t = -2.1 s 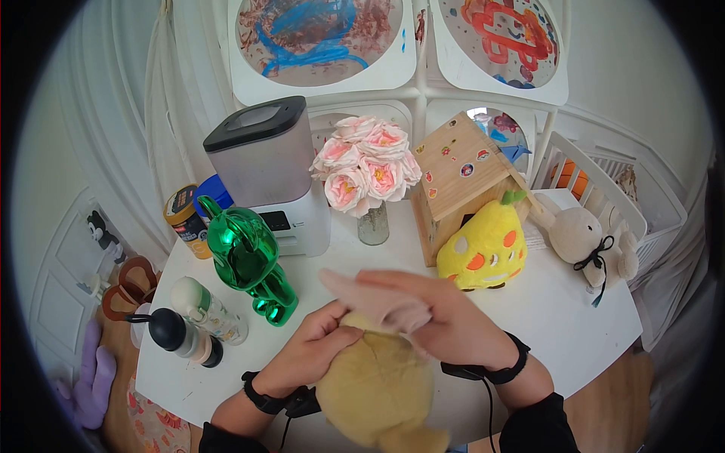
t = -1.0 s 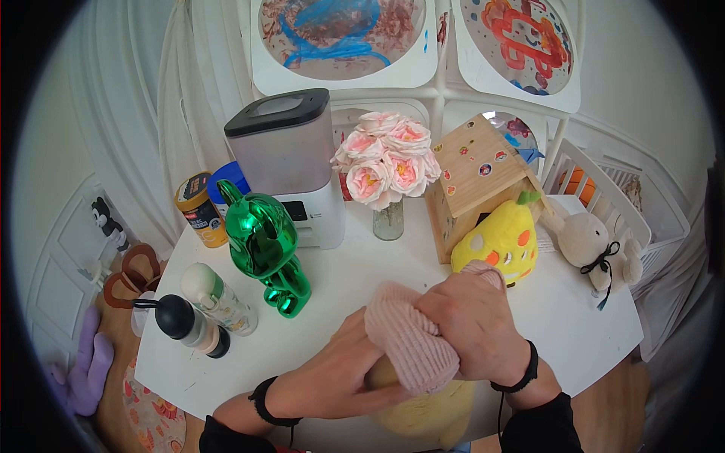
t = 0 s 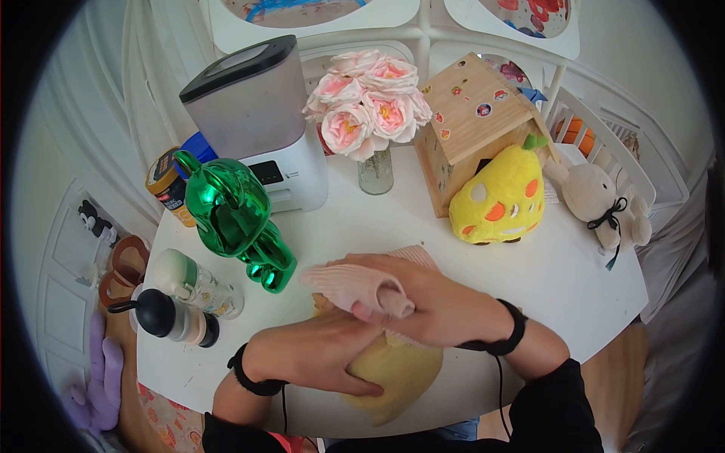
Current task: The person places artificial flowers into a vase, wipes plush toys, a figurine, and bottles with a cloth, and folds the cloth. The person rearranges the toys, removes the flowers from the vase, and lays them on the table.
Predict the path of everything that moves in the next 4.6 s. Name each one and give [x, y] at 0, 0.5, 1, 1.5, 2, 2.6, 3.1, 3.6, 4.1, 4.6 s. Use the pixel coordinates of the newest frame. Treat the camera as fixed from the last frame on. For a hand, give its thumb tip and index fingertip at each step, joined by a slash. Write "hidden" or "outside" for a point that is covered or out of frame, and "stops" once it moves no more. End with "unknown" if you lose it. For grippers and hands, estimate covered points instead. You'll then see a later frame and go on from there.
pale yellow plush dog with biscuit: [391, 368] [390, 359] [389, 350] [379, 397] [384, 347] [402, 368] [390, 341] [379, 313] [358, 270] [302, 207]
pink ribbed cloth: [365, 287] [347, 307] [383, 228] [343, 303] [482, 171] [351, 274] [342, 304] [402, 211] [401, 348] [350, 253]
left hand: [368, 396]/[391, 335] [360, 369]/[383, 294] [371, 380]/[403, 310] [339, 366]/[361, 307] [366, 380]/[404, 301] [386, 394]/[411, 341] [354, 342]/[360, 274] [351, 336]/[361, 263] [338, 282]/[348, 223] [336, 264]/[335, 217]
right hand: [357, 322]/[336, 272] [377, 353]/[335, 278] [388, 248]/[377, 224] [353, 365]/[305, 302] [459, 225]/[452, 164] [364, 296]/[351, 279] [360, 363]/[318, 295] [411, 284]/[386, 216] [451, 359]/[396, 358] [397, 301]/[356, 234]

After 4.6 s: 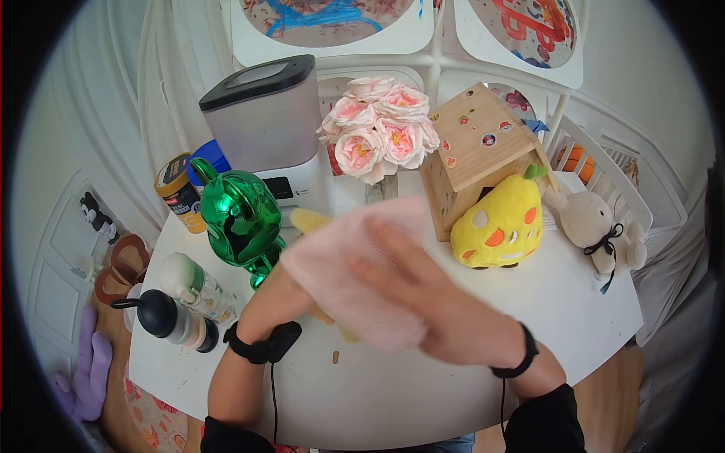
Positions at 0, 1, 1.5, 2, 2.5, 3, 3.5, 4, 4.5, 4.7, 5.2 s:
pale yellow plush dog with biscuit: [314, 224] [392, 310] [369, 340] [383, 318] [386, 364] [384, 318] [441, 266] [375, 296] [376, 306] [383, 325] [373, 327]
pink ribbed cloth: [360, 270] [459, 189] [368, 284] [404, 249] [355, 287] [392, 237] [377, 275] [404, 227] [398, 244] [390, 256] [411, 258]
left hand: [344, 280]/[345, 235] [391, 344]/[362, 258] [378, 348]/[372, 289] [354, 370]/[380, 293] [386, 373]/[386, 307] [367, 358]/[366, 254] [376, 323]/[374, 280] [375, 318]/[367, 266] [360, 340]/[362, 249] [389, 339]/[374, 261] [374, 333]/[368, 273]
right hand: [401, 317]/[369, 252] [446, 236]/[452, 206] [371, 321]/[367, 255] [414, 269]/[405, 253] [375, 323]/[356, 269] [387, 251]/[375, 262] [363, 336]/[337, 287] [407, 255]/[406, 223] [403, 262]/[399, 224] [397, 271]/[398, 245] [416, 269]/[428, 240]

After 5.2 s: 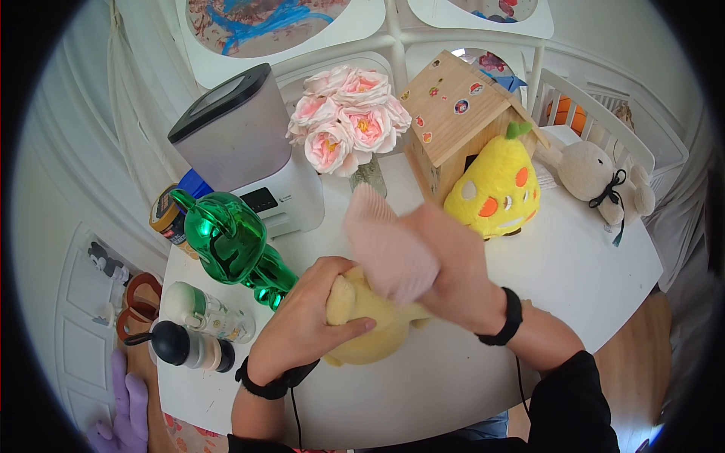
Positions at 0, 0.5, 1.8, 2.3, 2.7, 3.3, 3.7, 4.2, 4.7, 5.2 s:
pale yellow plush dog with biscuit: [368, 323] [384, 340] [373, 333] [393, 298] [373, 309] [451, 280] [365, 263] [381, 290] [362, 291] [379, 319]
pink ribbed cloth: [387, 247] [360, 250] [352, 249] [339, 348] [358, 437] [355, 270] [374, 396] [577, 193] [413, 189] [363, 252]
left hand: [370, 329]/[355, 269] [366, 347]/[367, 293] [351, 316]/[364, 293] [360, 299]/[361, 288] [353, 310]/[356, 286] [323, 282]/[323, 252] [329, 268]/[320, 240] [324, 270]/[335, 254] [310, 250]/[311, 226] [351, 286]/[314, 225]
right hand: [396, 258]/[401, 226] [372, 265]/[351, 258] [364, 272]/[352, 236] [357, 430]/[310, 413] outside/[334, 440] [354, 353]/[300, 301] [384, 425]/[357, 409] [566, 283]/[578, 164] [428, 220]/[403, 175] [399, 269]/[392, 250]

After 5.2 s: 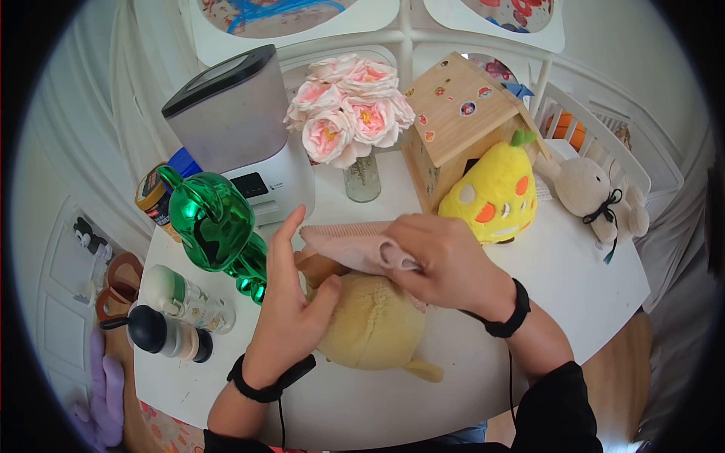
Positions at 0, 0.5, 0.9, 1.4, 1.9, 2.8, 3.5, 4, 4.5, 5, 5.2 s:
pale yellow plush dog with biscuit: [369, 320] [363, 259] [370, 333] [377, 310] [345, 283] [326, 300] [393, 262] [335, 306] [349, 309] [372, 318] [381, 321]
pink ribbed cloth: [357, 248] [366, 322] [377, 269] [393, 225] [436, 177] [442, 195] [479, 166] [367, 272] [358, 266] [345, 291] [345, 286]
left hand: [342, 283]/[307, 215] [367, 353]/[381, 282] [357, 353]/[367, 277] [364, 362]/[374, 293] [327, 301]/[324, 235] [247, 297]/[261, 280] [302, 278]/[328, 226] [382, 338]/[372, 281] [380, 332]/[378, 278] [382, 338]/[387, 274] [385, 336]/[394, 283]
right hand: [393, 269]/[388, 249] [371, 389]/[336, 361] [366, 317]/[345, 259] [394, 239]/[386, 216] [422, 219]/[427, 154] [432, 254]/[417, 198] [440, 221]/[460, 138] [353, 358]/[335, 259] [351, 334]/[349, 233] [377, 359]/[336, 299] [367, 339]/[328, 279]

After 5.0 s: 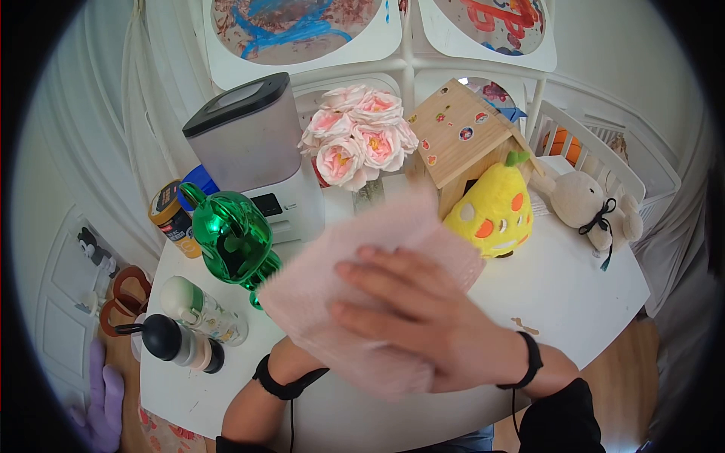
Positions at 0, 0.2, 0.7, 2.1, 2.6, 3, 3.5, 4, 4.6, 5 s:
pale yellow plush dog with biscuit: [384, 324] [392, 327] [412, 334] [397, 328] [386, 355] [378, 330] [390, 323] [382, 349] [349, 277] [354, 332]
pink ribbed cloth: [362, 294] [360, 293] [390, 266] [380, 266] [350, 286] [372, 281] [443, 220] [365, 289] [478, 181] [421, 281]
left hand: [392, 343]/[396, 284] [395, 341]/[403, 292] [403, 347]/[417, 296] [410, 348]/[409, 307] [398, 326]/[395, 294] [402, 331]/[391, 310] [393, 341]/[395, 290] [402, 349]/[398, 296] [339, 310]/[313, 259] [350, 332]/[333, 279]
right hand: [390, 357]/[356, 300] [380, 342]/[346, 286] [394, 278]/[385, 258] [390, 272]/[390, 266] [365, 325]/[358, 255] [372, 295]/[374, 263] [461, 197]/[433, 198] [378, 316]/[366, 263] [476, 207]/[464, 169] [414, 285]/[379, 264]

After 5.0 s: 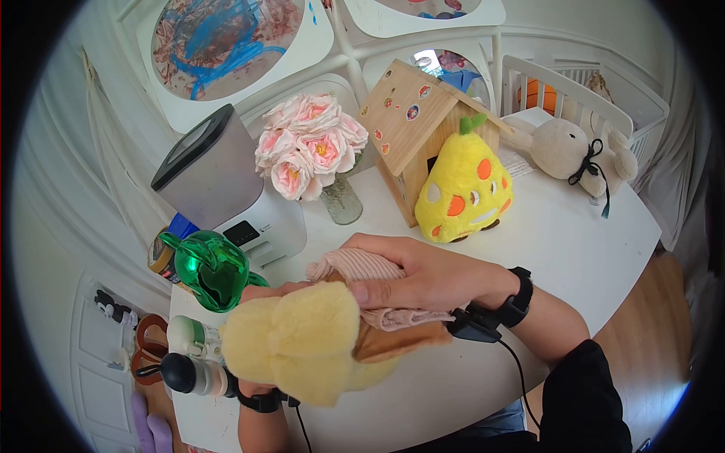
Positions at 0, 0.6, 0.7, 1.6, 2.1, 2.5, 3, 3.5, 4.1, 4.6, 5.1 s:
pale yellow plush dog with biscuit: [312, 342] [310, 317] [312, 298] [330, 356] [319, 310] [262, 283] [291, 297] [324, 297] [232, 310] [247, 300] [239, 295]
pink ribbed cloth: [368, 283] [410, 198] [398, 200] [370, 283] [404, 191] [313, 274] [365, 366] [468, 156] [328, 297] [357, 254] [337, 302]
left hand: [305, 343]/[285, 295] [229, 312]/[225, 271] [235, 314]/[230, 268] [259, 285]/[285, 248] [245, 288]/[280, 253] [242, 284]/[275, 259] [248, 282]/[282, 258] [245, 273]/[285, 245] [154, 343]/[165, 285] [165, 347]/[171, 286] [238, 344]/[213, 310]
right hand: [349, 292]/[330, 271] [438, 146]/[391, 152] [448, 240]/[366, 175] [350, 293]/[312, 282] [434, 156]/[386, 169] [339, 363]/[288, 309] [400, 400]/[407, 393] [522, 127]/[458, 152] [363, 355]/[313, 245] [379, 274]/[361, 249] [336, 356]/[311, 315]

